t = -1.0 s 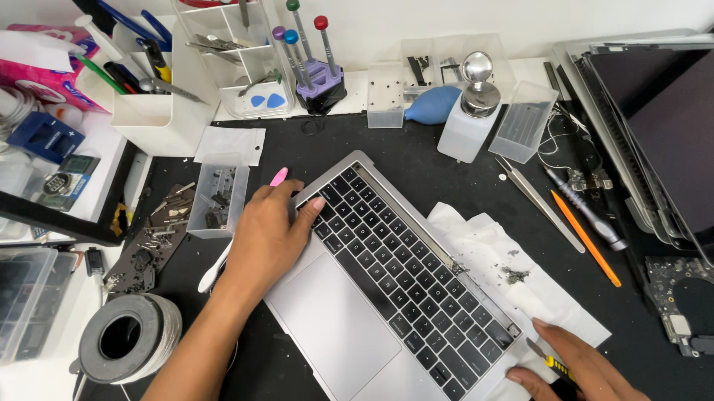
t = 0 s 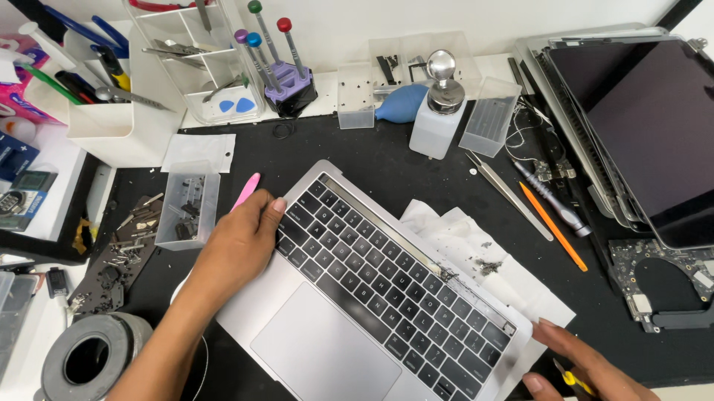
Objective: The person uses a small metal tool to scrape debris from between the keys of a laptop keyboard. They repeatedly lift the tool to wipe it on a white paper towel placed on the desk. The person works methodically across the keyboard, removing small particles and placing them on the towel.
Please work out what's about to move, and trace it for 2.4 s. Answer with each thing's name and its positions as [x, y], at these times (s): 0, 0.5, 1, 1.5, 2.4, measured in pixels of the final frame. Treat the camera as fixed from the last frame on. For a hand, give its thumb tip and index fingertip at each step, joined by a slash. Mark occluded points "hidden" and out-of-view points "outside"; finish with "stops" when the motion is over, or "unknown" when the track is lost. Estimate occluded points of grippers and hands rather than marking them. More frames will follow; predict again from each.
silver laptop keyboard case: [359, 301] [366, 305] [370, 311] [369, 317] [369, 308]
yellow-handled metal scraper tool: [572, 379] [579, 380] [574, 375] [574, 372] [555, 110]
left hand: [282, 201]/[265, 226] [288, 213]/[269, 241] [287, 230]/[275, 247] [352, 231]/[330, 233] [427, 225]/[418, 238]
right hand: [527, 378]/[539, 317] [536, 375]/[544, 332] [539, 367]/[547, 328] [539, 376]/[543, 335] [556, 94]/[544, 94]

